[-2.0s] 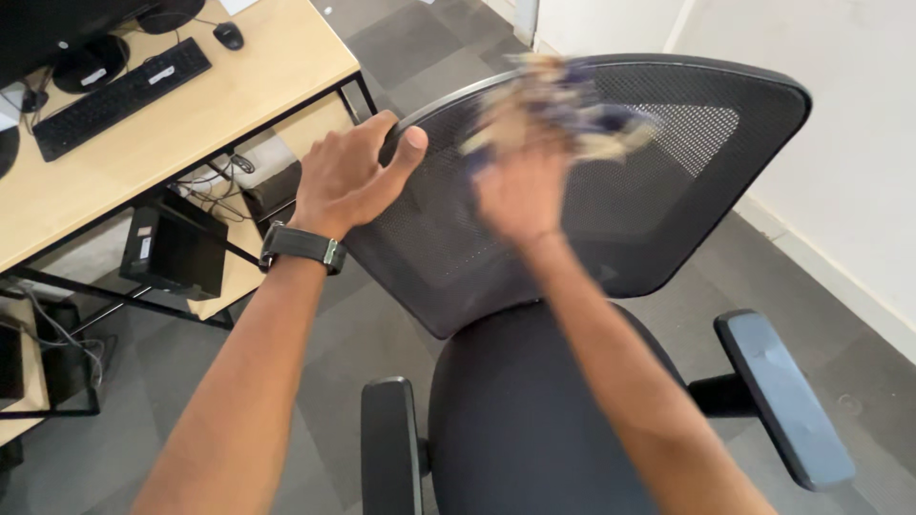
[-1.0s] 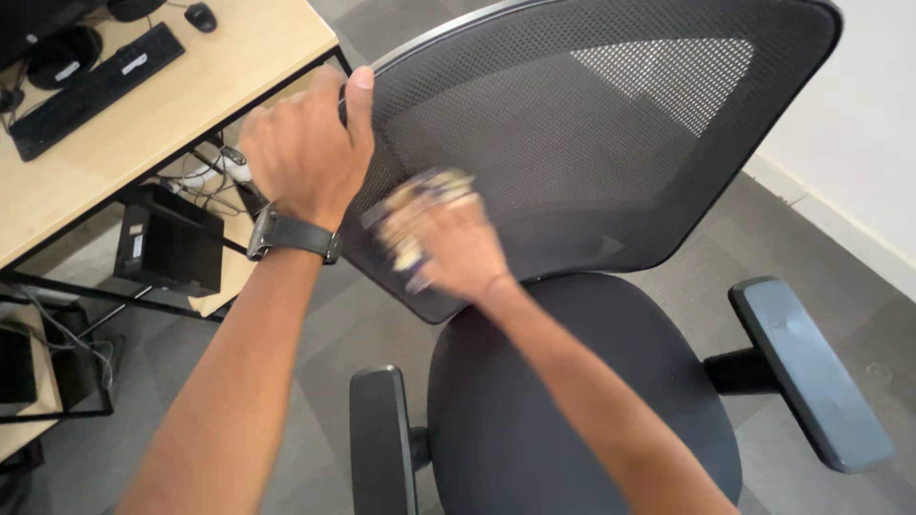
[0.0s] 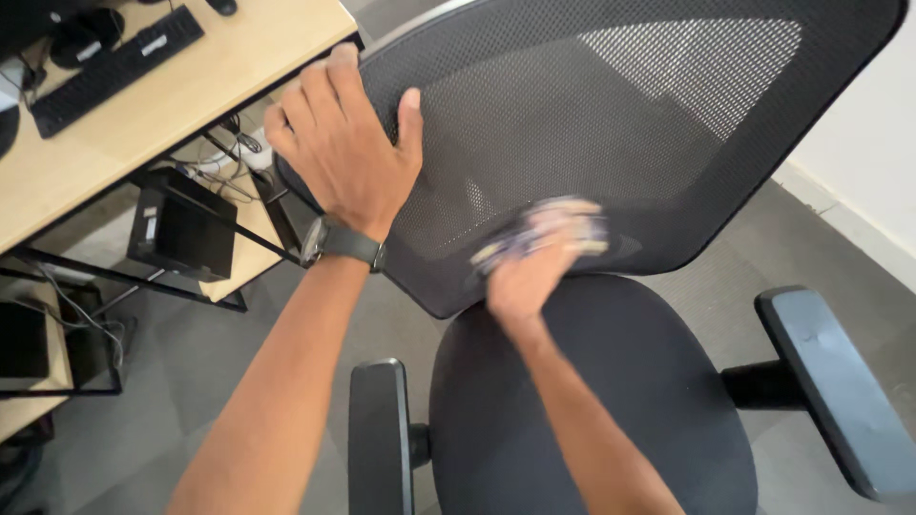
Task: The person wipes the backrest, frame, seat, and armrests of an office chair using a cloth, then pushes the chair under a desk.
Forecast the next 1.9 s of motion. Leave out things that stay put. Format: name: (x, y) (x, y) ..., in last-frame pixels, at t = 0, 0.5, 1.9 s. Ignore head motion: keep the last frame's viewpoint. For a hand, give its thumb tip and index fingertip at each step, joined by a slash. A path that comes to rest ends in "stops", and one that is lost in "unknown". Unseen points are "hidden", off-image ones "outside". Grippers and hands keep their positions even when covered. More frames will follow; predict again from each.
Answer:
black mesh office chair: (587, 283) (585, 300) (606, 293)
blue and cream patterned cloth: (547, 235) (615, 252) (548, 229)
left hand: (411, 92)/(343, 46) (406, 104)/(341, 61) (427, 84)/(354, 68)
right hand: (522, 243)/(550, 234) (593, 242)/(619, 249) (478, 274)/(499, 242)

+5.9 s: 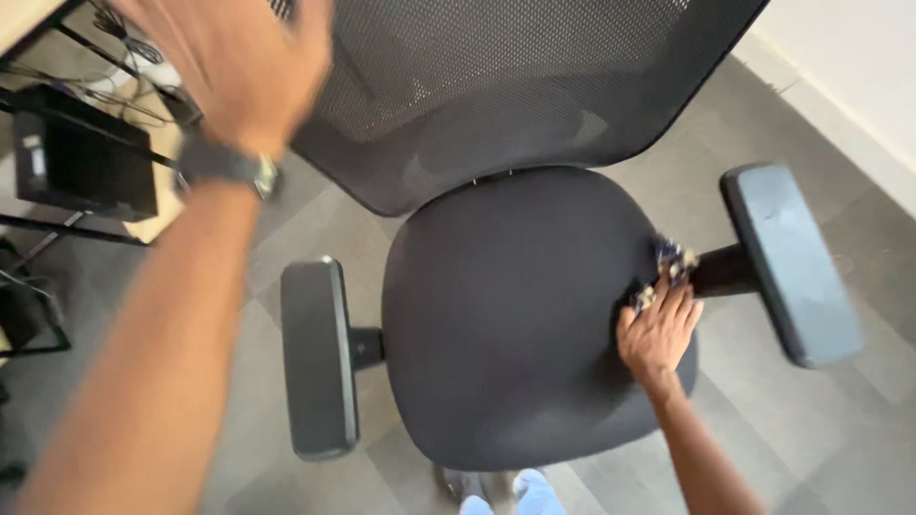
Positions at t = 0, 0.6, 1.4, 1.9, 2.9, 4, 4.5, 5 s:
black mesh office chair: (522, 215) (530, 237) (531, 289) (524, 307) (523, 302) (525, 295) (524, 276) (538, 243)
blue and cream patterned cloth: (664, 272) (634, 215) (509, 353) (567, 341) (437, 388) (399, 447) (605, 265) (498, 290)
left hand: (312, 9)/outside (366, 299)/(319, 240) (364, 277)/(319, 231) (358, 283)/(314, 239) (348, 274)/(301, 235) (342, 276)/(301, 223) (339, 274)/(299, 214) (341, 273)/(301, 211)
right hand: (627, 307)/(669, 274) (605, 244)/(625, 211) (514, 404)/(506, 363) (527, 385)/(527, 361) (396, 435)/(386, 395) (397, 466)/(383, 423) (627, 283)/(646, 256) (484, 317)/(471, 305)

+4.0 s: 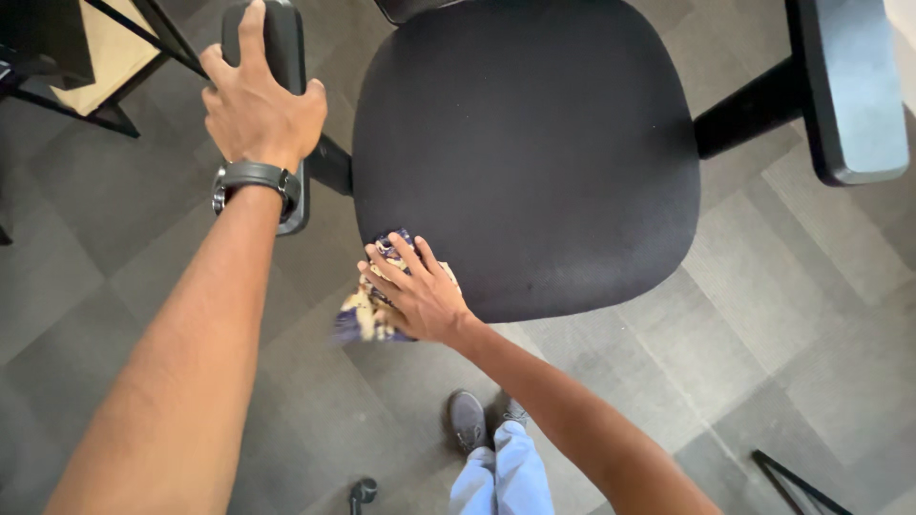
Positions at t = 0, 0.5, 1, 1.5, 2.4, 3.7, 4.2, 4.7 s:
black mesh office chair: (522, 122) (523, 92) (542, 42) (550, 33) (561, 68) (692, 214) (539, 236) (445, 336)
blue and cream patterned cloth: (384, 293) (612, 108) (491, 134) (483, 78) (883, 234) (844, 249) (828, 118) (489, 274)
left hand: (310, 89)/(251, 2) (305, 79)/outside (307, 74)/outside (314, 75)/outside (400, 60)/outside (808, 402)/(770, 267) (424, 342)/(314, 305) (433, 493)/(253, 405)
right hand: (382, 312)/(366, 268) (635, 127)/(659, 96) (475, 164)/(461, 153) (457, 112)/(474, 84) (901, 223)/(842, 236) (737, 283)/(780, 230) outside/(903, 68) (495, 283)/(519, 236)

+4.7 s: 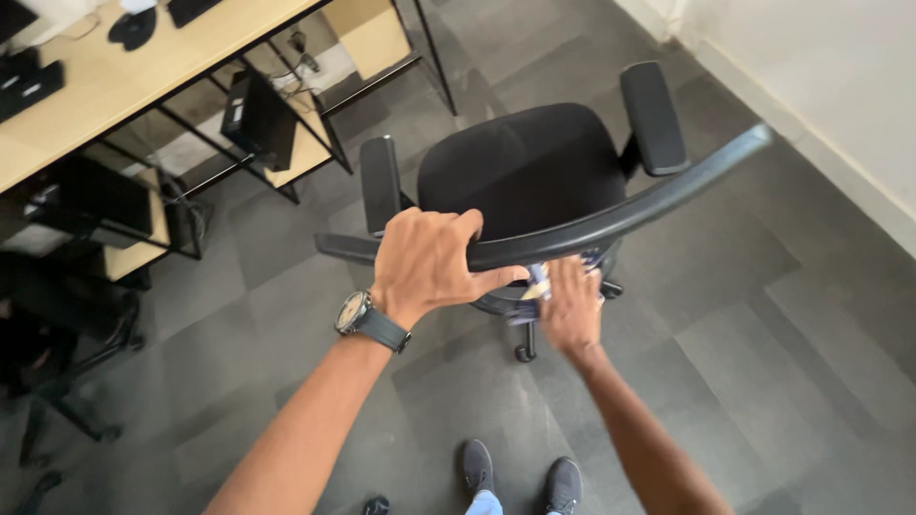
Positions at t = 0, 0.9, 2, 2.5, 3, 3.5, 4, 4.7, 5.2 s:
black mesh office chair: (530, 215) (512, 219) (529, 218) (542, 201) (564, 188) (581, 156) (609, 140) (603, 141) (664, 146)
blue and cream patterned cloth: (544, 286) (501, 301) (629, 236) (567, 277) (634, 232) (659, 200) (621, 246) (575, 250) (588, 269)
left hand: (523, 279)/(452, 253) (523, 276)/(447, 253) (533, 263)/(464, 243) (532, 254)/(460, 235) (551, 226)/(474, 201) (504, 172)/(440, 136) (505, 158)/(432, 126) (515, 138)/(450, 103) (678, 161)/(637, 108)
right hand: (548, 292)/(564, 260) (415, 294)/(412, 263) (579, 271)/(596, 236) (570, 274)/(576, 265) (639, 211)/(604, 201) (696, 188)/(672, 169) (597, 218)/(601, 218) (580, 245)/(584, 236) (595, 261)/(590, 263)

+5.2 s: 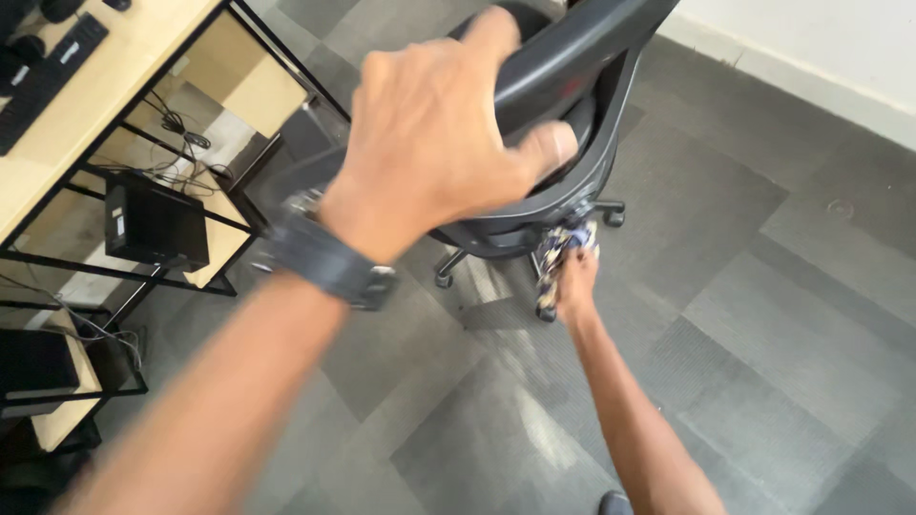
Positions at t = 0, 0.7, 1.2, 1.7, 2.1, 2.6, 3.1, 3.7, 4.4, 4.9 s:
black mesh office chair: (551, 114) (532, 128) (557, 130) (561, 127) (570, 124) (554, 130) (540, 145) (546, 126) (499, 8) (476, 157)
blue and cream patterned cloth: (564, 257) (529, 228) (515, 222) (556, 205) (641, 136) (599, 181) (488, 220) (490, 241) (669, 412) outside
left hand: (575, 129)/(497, 75) (534, 126)/(471, 95) (544, 107)/(484, 38) (553, 101)/(482, 25) (552, 91)/(487, 68) (536, 100)/(464, 85) (529, 106)/(454, 87) (540, 85)/(455, 44) (488, 51)/(396, 31) (411, 193)/(336, 193)
right hand: (569, 247)/(563, 251) (510, 234)/(514, 229) (484, 234)/(489, 219) (564, 184)/(561, 186) (618, 143)/(644, 126) (573, 196)/(576, 184) (459, 225)/(466, 225) (484, 224)/(481, 218) (725, 402)/(694, 379) outside

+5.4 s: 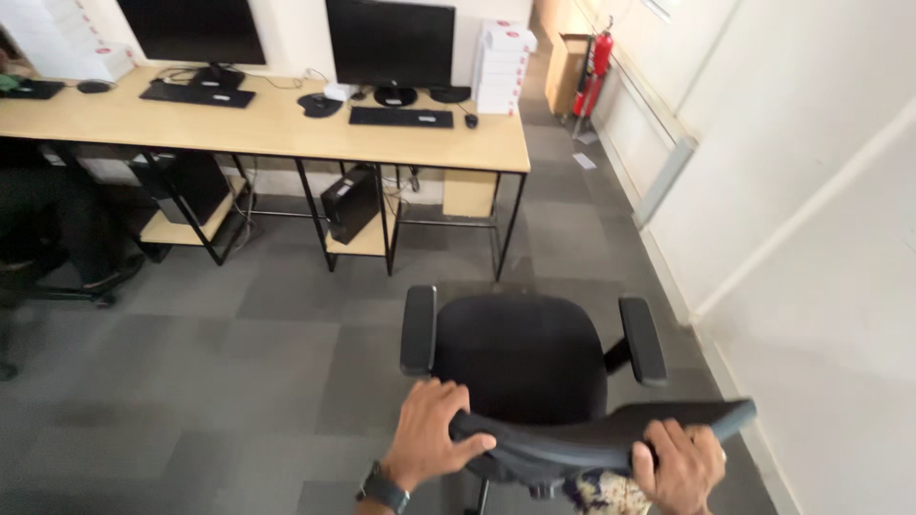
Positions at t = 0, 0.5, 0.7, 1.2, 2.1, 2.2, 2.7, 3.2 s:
black mesh office chair: (530, 408) (549, 360) (529, 324) (485, 258) (452, 197) (451, 192) (452, 184) (440, 183)
blue and cream patterned cloth: (608, 492) (641, 422) (609, 371) (550, 281) (492, 216) (489, 215) (483, 199) (480, 196)
left hand: (495, 441)/(456, 420) (472, 374)/(467, 383) (440, 326)/(437, 333) (400, 247)/(397, 253) (372, 178)/(368, 157) (370, 171)/(367, 151) (373, 166)/(375, 154) (378, 159)/(376, 153)
right hand: (634, 436)/(651, 434) (648, 359)/(656, 370) (600, 312)/(611, 326) (534, 242)/(544, 248) (488, 175)/(494, 180) (485, 172)/(491, 175) (481, 164)/(489, 170) (477, 151)/(485, 157)

